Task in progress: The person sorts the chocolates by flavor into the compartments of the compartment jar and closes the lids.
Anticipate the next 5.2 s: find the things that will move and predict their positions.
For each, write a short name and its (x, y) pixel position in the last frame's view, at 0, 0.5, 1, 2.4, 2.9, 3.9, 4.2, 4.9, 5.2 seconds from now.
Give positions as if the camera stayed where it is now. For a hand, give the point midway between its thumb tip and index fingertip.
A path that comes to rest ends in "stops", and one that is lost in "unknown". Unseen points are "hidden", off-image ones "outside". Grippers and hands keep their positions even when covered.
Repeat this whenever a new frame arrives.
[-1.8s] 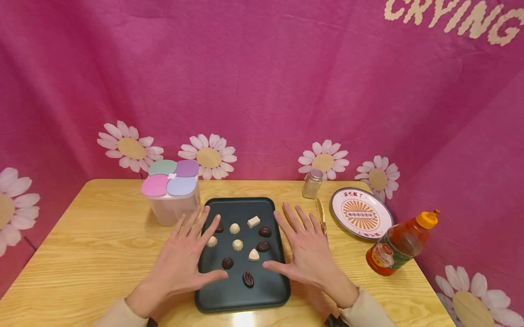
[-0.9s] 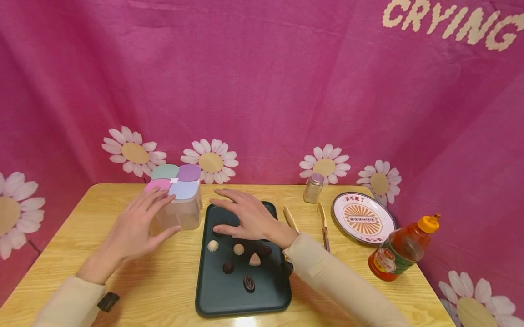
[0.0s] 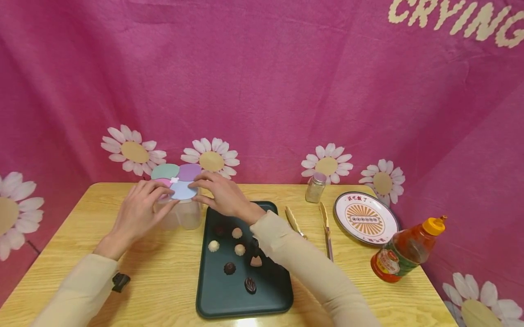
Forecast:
left hand: (181, 198) (174, 197) (170, 198) (172, 199) (171, 194) (166, 179) stops
right hand: (198, 193) (193, 196) (186, 199) (183, 197) (182, 193) (188, 177) (188, 174) (243, 206) (273, 223)

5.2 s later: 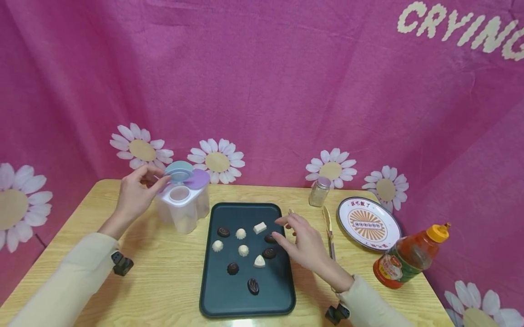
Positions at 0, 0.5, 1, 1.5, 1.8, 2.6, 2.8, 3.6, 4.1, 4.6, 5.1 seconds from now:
metal tongs with yellow tips: (330, 238) (330, 238) (319, 244) (319, 244) (319, 245) (321, 237) (324, 233) (323, 241) (316, 259) (310, 260) (308, 259)
right hand: (277, 225) (312, 241) (325, 244) (324, 249) (323, 249) (330, 239) (333, 235) (339, 244) (333, 259) (324, 260) (322, 258)

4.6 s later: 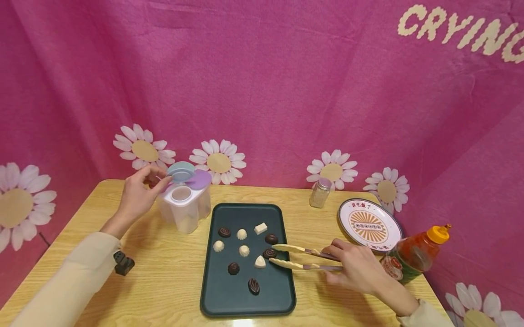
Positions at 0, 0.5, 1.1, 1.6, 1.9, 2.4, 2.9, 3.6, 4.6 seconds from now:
metal tongs with yellow tips: (309, 259) (308, 257) (292, 235) (261, 215) (239, 199) (222, 189) (230, 193) (282, 233) (297, 288)
oval dark chocolate: (269, 253) (269, 252) (254, 227) (222, 210) (200, 198) (184, 189) (190, 223) stops
right hand: (324, 260) (322, 258) (309, 236) (281, 215) (262, 201) (243, 190) (250, 194) (300, 233) (313, 286)

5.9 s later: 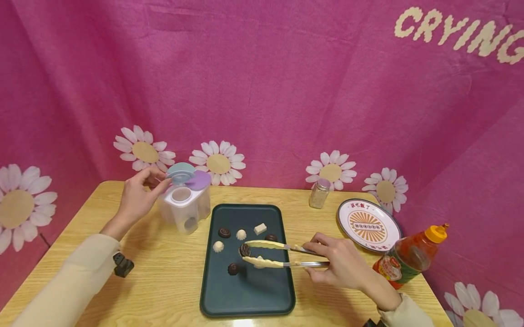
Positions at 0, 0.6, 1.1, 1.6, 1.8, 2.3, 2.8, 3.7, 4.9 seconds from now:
metal tongs with yellow tips: (287, 256) (255, 217) (228, 197) (219, 192) (222, 193) (257, 202) (297, 224) (305, 244) (297, 238)
ridged almond-shaped dark chocolate: (245, 251) (216, 214) (189, 193) (182, 189) (183, 196) hidden hidden hidden hidden
right hand: (306, 255) (275, 219) (248, 198) (240, 193) (242, 194) (276, 204) (312, 226) (321, 245) (314, 241)

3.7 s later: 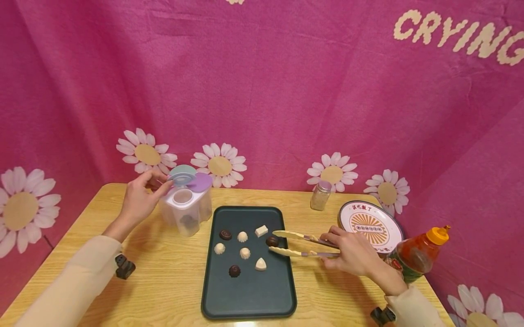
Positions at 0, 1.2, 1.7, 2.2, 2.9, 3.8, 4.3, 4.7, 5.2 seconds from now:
metal tongs with yellow tips: (306, 245) (297, 240) (273, 224) (240, 201) (222, 193) (250, 213) (255, 223) (252, 227) (251, 229)
rounded dark chocolate: (273, 242) (263, 235) (236, 219) (201, 197) (185, 193) hidden hidden hidden hidden
right hand: (322, 247) (315, 242) (293, 225) (261, 202) (243, 195) (269, 213) (271, 221) (271, 224) (270, 225)

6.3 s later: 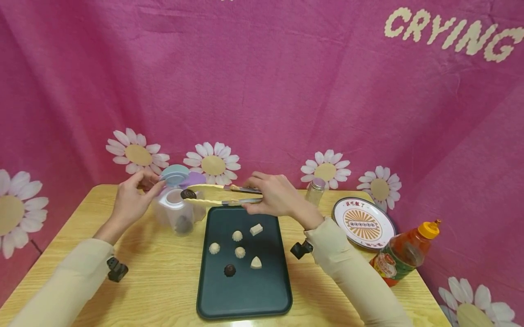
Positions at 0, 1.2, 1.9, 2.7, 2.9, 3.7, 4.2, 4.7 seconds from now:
metal tongs with yellow tips: (224, 195) (237, 206) (268, 251) (265, 270) (265, 270) (263, 269) (255, 237) (234, 207)
round dome dark chocolate: (229, 270) (229, 270) (229, 270) (229, 270) (229, 270) (226, 272) (216, 235) (193, 205)
right hand: (248, 197) (258, 206) (286, 249) (285, 265) (284, 264) (282, 264) (277, 236) (258, 208)

